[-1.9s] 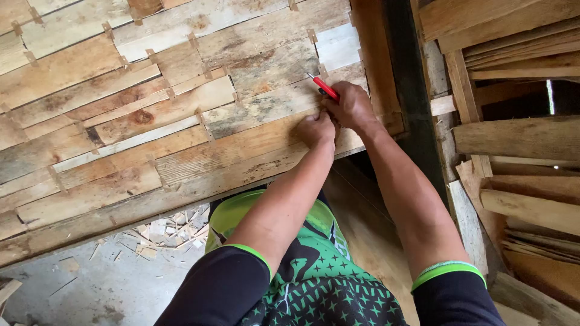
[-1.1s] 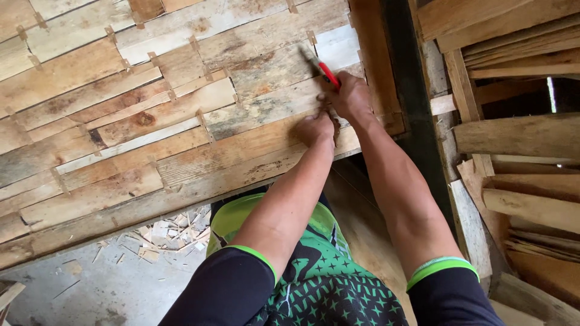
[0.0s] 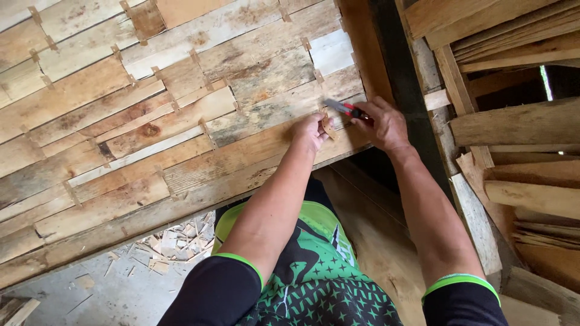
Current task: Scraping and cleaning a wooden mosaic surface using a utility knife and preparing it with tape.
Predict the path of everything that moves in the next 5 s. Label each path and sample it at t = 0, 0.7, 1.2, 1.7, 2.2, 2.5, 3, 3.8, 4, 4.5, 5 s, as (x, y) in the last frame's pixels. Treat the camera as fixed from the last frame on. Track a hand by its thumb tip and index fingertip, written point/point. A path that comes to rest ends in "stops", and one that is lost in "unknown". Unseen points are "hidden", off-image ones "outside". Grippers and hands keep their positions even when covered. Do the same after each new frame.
red utility knife: (349, 110) (344, 109) (341, 112) (374, 129) (355, 126) (349, 124) (324, 110) (319, 113) (326, 101) (323, 97) (321, 103)
strip of brown paper tape: (327, 124) (328, 126) (330, 126) (325, 136) (343, 156) (346, 156) hidden hidden hidden hidden hidden
left hand: (321, 113)/(325, 114) (320, 111)/(322, 111) (320, 110)/(321, 110) (323, 123)/(326, 124) (342, 142)/(342, 144) (342, 142)/(342, 143) (329, 133)/(328, 136) (329, 126)/(328, 135) stops
right hand: (354, 121)/(357, 106) (353, 118)/(351, 103) (351, 121)/(348, 107) (359, 133)/(369, 123) (344, 141)/(348, 127) (346, 134)/(352, 126) (328, 124)/(330, 111) (323, 119)/(328, 110) (328, 118)/(334, 103) (319, 121)/(332, 99) (321, 121)/(331, 101)

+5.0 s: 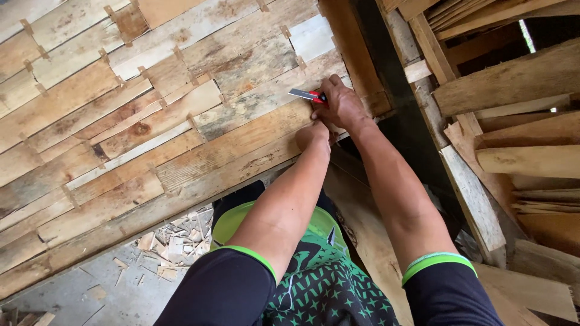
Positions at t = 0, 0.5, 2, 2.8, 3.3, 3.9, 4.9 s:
red utility knife: (312, 96) (314, 99) (342, 117) (339, 98) (344, 113) (363, 114) (371, 112)
strip of brown paper tape: hidden hidden (323, 135) (287, 135) (291, 139) (322, 151) (326, 152)
left hand: (321, 116)/(326, 129) (324, 121)/(323, 125) (322, 123)/(321, 124) (277, 109)/(289, 123) (276, 114)/(287, 126) (331, 132)/(328, 133) (330, 135)/(328, 132)
right hand: (313, 114)/(321, 93) (317, 113)/(320, 91) (354, 128)/(346, 113) (329, 113)/(346, 102) (333, 131)/(354, 112) (369, 123)/(372, 93) (375, 120)/(373, 94)

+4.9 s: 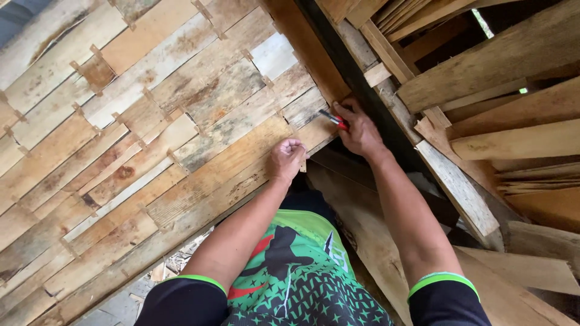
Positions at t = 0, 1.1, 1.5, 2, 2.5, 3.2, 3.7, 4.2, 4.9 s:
red utility knife: (336, 120) (333, 103) (328, 100) (322, 97) (317, 93) (315, 93) (327, 82) (321, 82) (348, 99)
strip of brown paper tape: (303, 163) (337, 140) (339, 134) (340, 129) (341, 126) (344, 126) hidden hidden hidden
left hand: (303, 146)/(302, 144) (333, 125)/(332, 123) (331, 121)/(331, 117) (331, 112)/(331, 112) (329, 103)/(332, 109) (295, 108)/(299, 117) (277, 120)/(280, 131) (273, 130)/(276, 144) (330, 111)/(328, 130)
right hand: (341, 127)/(335, 103) (334, 116)/(333, 109) (332, 110)/(327, 100) (331, 107)/(327, 97) (325, 97)/(324, 87) (323, 95)/(323, 88) (327, 99)/(327, 78) (323, 106)/(325, 83) (335, 106)/(345, 90)

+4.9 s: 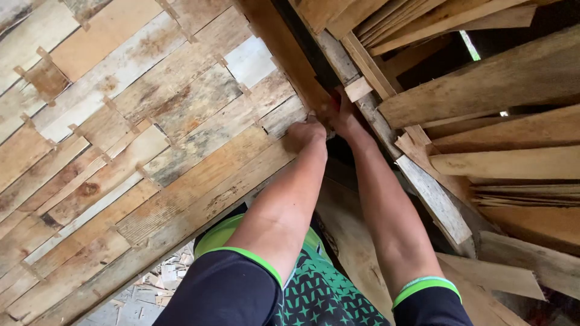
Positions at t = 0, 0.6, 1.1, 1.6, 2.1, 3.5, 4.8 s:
red utility knife: (335, 99) (338, 124) (336, 125) (353, 129) (352, 96) (338, 94) (323, 80)
right hand: (321, 106)/(332, 90) (351, 146)/(347, 123) (347, 144)/(339, 121) (346, 138)/(341, 121) (332, 113)/(341, 110) (321, 108)/(342, 93) (307, 109)/(329, 81)

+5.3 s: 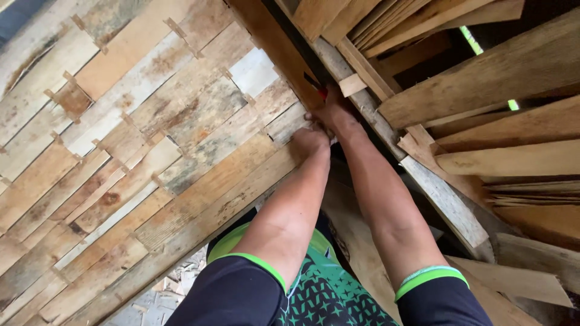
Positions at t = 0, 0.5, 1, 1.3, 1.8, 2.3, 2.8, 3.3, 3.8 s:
red utility knife: (320, 89) (321, 92) (348, 108) (351, 117) (343, 112) (336, 114) (334, 115) stops
left hand: (318, 121)/(322, 137) (319, 119)/(317, 140) (320, 112)/(325, 123) (324, 123)/(324, 123) (321, 123)/(324, 122) (321, 120)/(324, 119) (318, 119)/(321, 119) (317, 118)/(320, 119) (320, 126)/(323, 127)
right hand: (307, 115)/(326, 84) (308, 115)/(325, 85) (348, 113)/(353, 103) (346, 127)/(357, 111) (346, 122)/(349, 107) (353, 121)/(341, 104) (349, 123)/(337, 105) (350, 128)/(337, 115) (350, 125)/(340, 114)

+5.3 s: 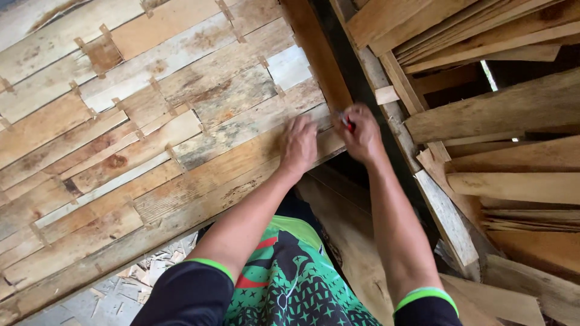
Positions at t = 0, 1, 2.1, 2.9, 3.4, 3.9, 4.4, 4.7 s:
red utility knife: (348, 124) (328, 87) (330, 82) (325, 81) (324, 82) (331, 78) (328, 73) (325, 80)
left hand: (312, 131)/(314, 124) (308, 128)/(311, 103) (307, 131)/(310, 116) (312, 131)/(321, 112) (313, 130)/(322, 112) (314, 130)/(323, 112) (312, 131)/(320, 112) (306, 123)/(314, 104)
right hand: (339, 126)/(344, 123) (323, 98)/(325, 99) (324, 93)/(325, 91) (323, 95)/(322, 92) (321, 92)/(322, 88) (323, 88)/(330, 57) (320, 84)/(329, 60) (323, 93)/(336, 61)

